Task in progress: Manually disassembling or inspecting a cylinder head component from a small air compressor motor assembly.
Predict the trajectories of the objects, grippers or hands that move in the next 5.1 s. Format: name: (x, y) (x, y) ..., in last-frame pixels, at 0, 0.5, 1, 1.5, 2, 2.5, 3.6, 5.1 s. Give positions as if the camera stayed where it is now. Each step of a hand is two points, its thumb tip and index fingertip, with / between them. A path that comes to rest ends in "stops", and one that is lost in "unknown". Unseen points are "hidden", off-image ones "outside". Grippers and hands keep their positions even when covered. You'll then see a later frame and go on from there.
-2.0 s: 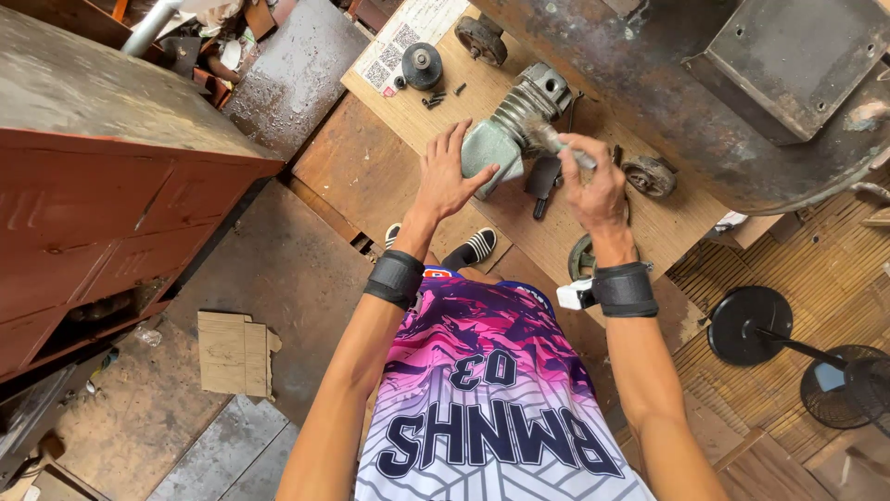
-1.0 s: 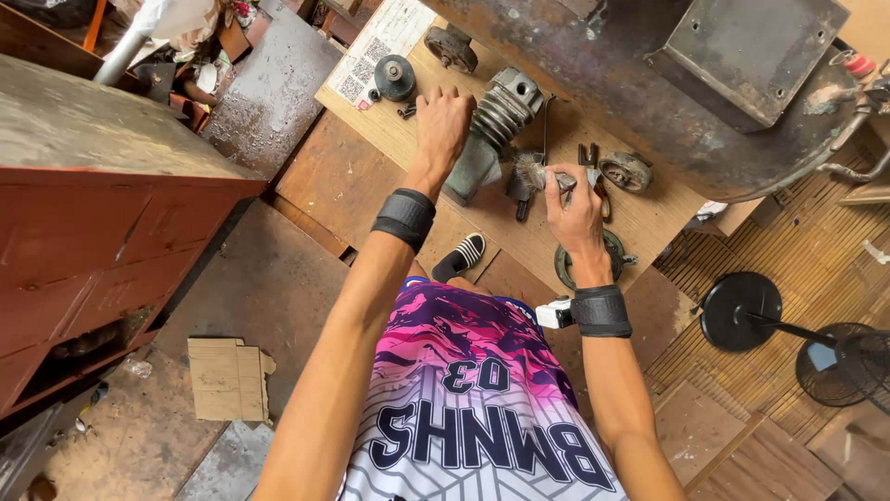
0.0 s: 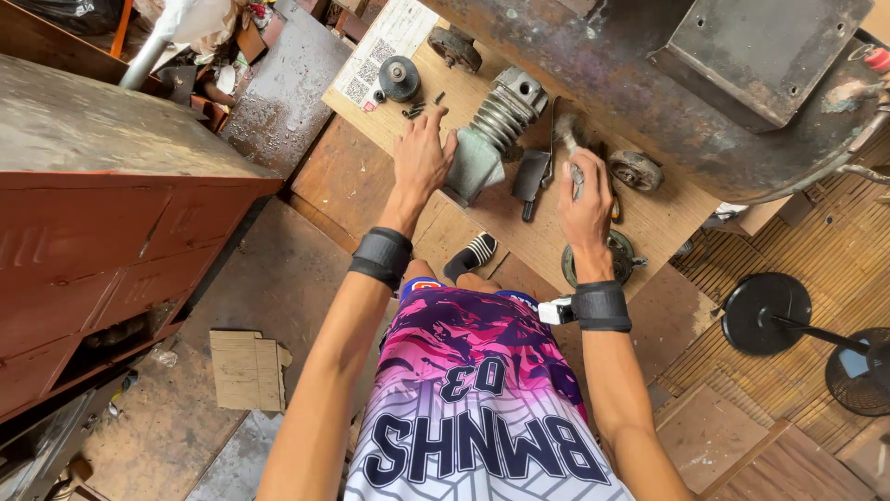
dark sandpaper piece: (531, 174) (529, 175) (516, 168) (525, 152) (499, 152) (493, 158) hidden hidden
left hand: (454, 133)/(445, 111) (413, 133)/(413, 117) (403, 136)/(411, 120) (410, 130)/(420, 126) (415, 129)/(421, 128) (419, 130)/(423, 130) (425, 128)/(431, 131) (427, 127)/(435, 133)
right hand: (566, 167)/(574, 157) (525, 188)/(542, 171) (512, 187)/(530, 168) (527, 161)/(538, 156) (505, 155)/(508, 138) (488, 166)/(488, 148) (491, 165)/(482, 148) (496, 159)/(487, 144)

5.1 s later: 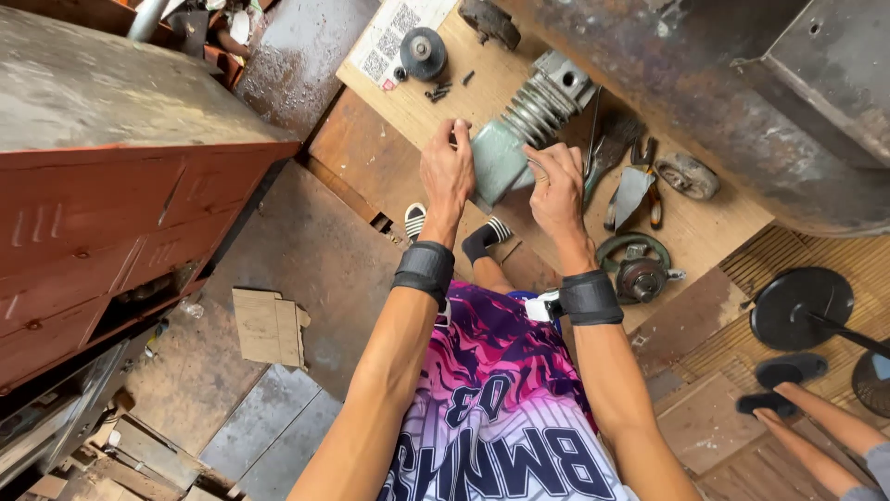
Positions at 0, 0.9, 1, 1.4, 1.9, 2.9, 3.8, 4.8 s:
green finned compressor pump: (527, 125) (525, 122) (525, 125) (522, 120) (520, 121) (521, 123) (512, 108) (511, 123)
left hand: (459, 118)/(466, 123) (460, 119)/(466, 125) (458, 119)/(466, 126) (457, 120)/(464, 127) (455, 118)/(463, 127) (450, 118)/(462, 121) (437, 114)/(446, 102) (428, 117)/(447, 106)
right hand: (534, 161)/(526, 144) (521, 148)/(514, 133) (530, 160)/(522, 146) (511, 139)/(505, 127) (509, 133)/(502, 123) (497, 133)/(482, 115) (502, 145)/(479, 118) (509, 191)/(495, 169)

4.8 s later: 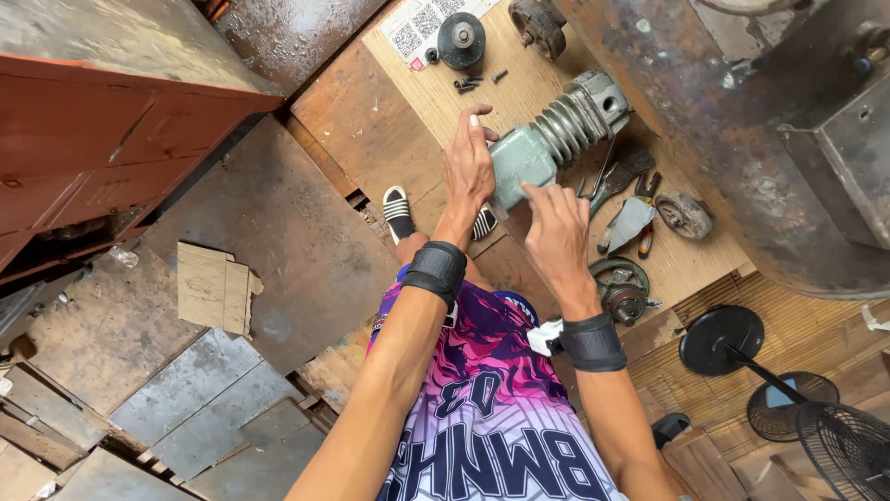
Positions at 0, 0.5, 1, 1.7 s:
dark sandpaper piece: hidden (544, 182) (527, 194) (527, 190)
right hand: (533, 208)/(525, 184) (546, 186)/(552, 178) (525, 180)/(540, 187) (516, 192)/(537, 192)

